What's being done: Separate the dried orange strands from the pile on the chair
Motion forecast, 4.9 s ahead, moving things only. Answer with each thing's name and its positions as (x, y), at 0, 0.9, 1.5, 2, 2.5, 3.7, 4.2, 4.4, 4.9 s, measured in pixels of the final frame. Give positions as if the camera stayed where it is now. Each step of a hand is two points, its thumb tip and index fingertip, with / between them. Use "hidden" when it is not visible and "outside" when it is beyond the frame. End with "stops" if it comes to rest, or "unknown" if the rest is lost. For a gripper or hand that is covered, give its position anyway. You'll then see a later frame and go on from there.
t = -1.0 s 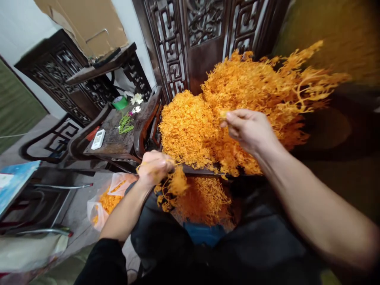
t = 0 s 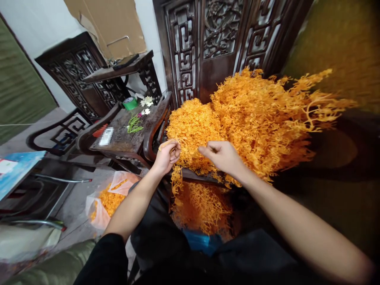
dried orange branching sprig: (177, 169) (166, 137) (203, 162) (199, 158) (191, 154) (161, 152) (150, 153) (150, 152) (165, 149)
left hand: (180, 142)/(179, 147) (174, 124)/(166, 134) (203, 148)/(185, 151) (195, 144)/(178, 151) (182, 130)/(171, 143) (153, 138)/(145, 151) (146, 141)/(140, 150) (147, 141)/(141, 149) (153, 137)/(144, 146)
right hand: (198, 147)/(208, 156) (194, 173)/(194, 176) (218, 139)/(223, 150) (212, 148)/(213, 162) (201, 159)/(195, 156) (198, 151)/(208, 154) (189, 110)/(192, 108) (183, 120)/(187, 107) (192, 141)/(193, 143)

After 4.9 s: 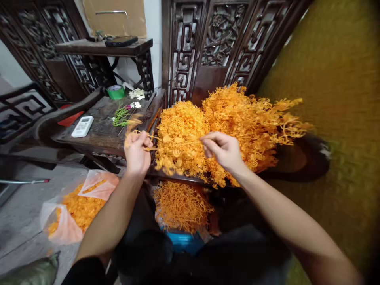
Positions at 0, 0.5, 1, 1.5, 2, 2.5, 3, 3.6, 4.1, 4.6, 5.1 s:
dried orange branching sprig: (167, 149) (221, 161) (212, 177) (196, 171) (186, 176) (187, 170) (204, 163) (192, 166) (187, 178) (168, 169) (188, 182)
left hand: (156, 134)/(141, 144) (189, 195)/(201, 184) (212, 162)/(207, 155) (200, 151)/(194, 153) (189, 142)/(181, 145) (189, 137)/(181, 140) (200, 141)/(206, 145) (197, 154)/(195, 157) (200, 147)/(197, 148) (185, 131)/(182, 141) (196, 136)/(193, 145)
right hand: (198, 143)/(196, 145) (251, 132)/(245, 130) (222, 160)/(220, 158) (210, 158)/(206, 160) (211, 162)/(220, 172) (195, 175)/(206, 183) (209, 155)/(204, 157) (203, 161)/(215, 172) (197, 161)/(193, 161) (216, 159)/(223, 169) (192, 166)/(196, 175)

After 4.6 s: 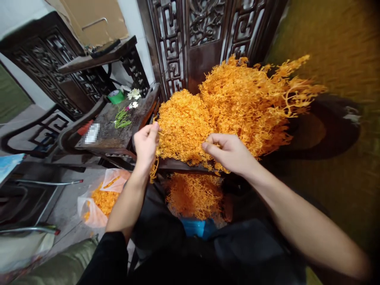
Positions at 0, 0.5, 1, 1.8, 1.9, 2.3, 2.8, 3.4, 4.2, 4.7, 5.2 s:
dried orange branching sprig: (154, 160) (174, 170) (160, 164) (176, 145) (176, 147) (169, 166) (171, 172) (164, 174) (164, 164) (165, 172) (160, 162)
left hand: (164, 123)/(166, 132) (176, 125)/(178, 134) (151, 111)/(158, 124) (184, 133)/(185, 135) (184, 140)/(182, 144) (175, 155)/(180, 144) (179, 148)/(180, 150) (182, 146)/(174, 149) (176, 138)/(170, 145) (181, 148)/(177, 149) (190, 150)/(180, 159)
right hand: (199, 145)/(208, 154) (175, 154)/(182, 163) (189, 171)/(197, 172) (181, 148)/(178, 130) (179, 151)/(174, 134) (180, 159)/(171, 154) (175, 150)/(177, 150) (179, 150)/(179, 151) (195, 146)/(188, 137) (183, 146)/(185, 141) (189, 140)/(195, 149)

